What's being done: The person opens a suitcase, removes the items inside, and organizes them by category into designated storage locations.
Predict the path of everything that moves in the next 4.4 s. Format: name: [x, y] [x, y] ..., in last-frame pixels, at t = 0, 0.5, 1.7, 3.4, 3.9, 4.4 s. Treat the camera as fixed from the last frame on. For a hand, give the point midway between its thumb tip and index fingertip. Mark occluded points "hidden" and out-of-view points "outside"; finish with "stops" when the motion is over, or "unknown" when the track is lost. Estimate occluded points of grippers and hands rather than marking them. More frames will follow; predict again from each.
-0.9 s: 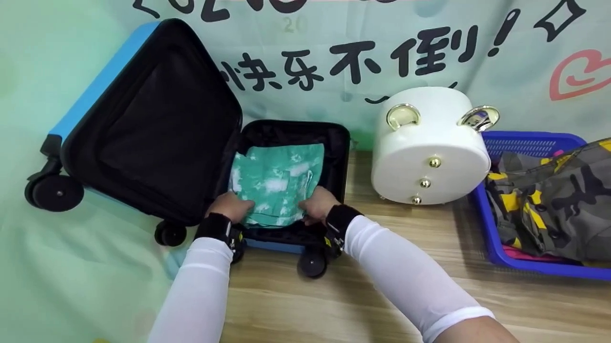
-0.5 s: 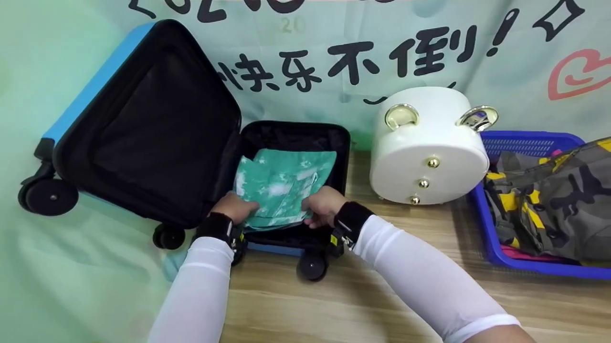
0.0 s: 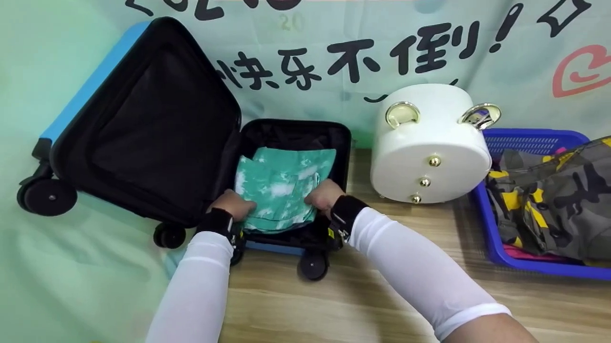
folded green tie-dye garment: [283, 189] [288, 193] [303, 165] hidden hidden hidden
left hand: [244, 197] [251, 199] [262, 171] [270, 195] [273, 198] [273, 199]
right hand: [306, 194] [314, 193] [330, 165] unknown

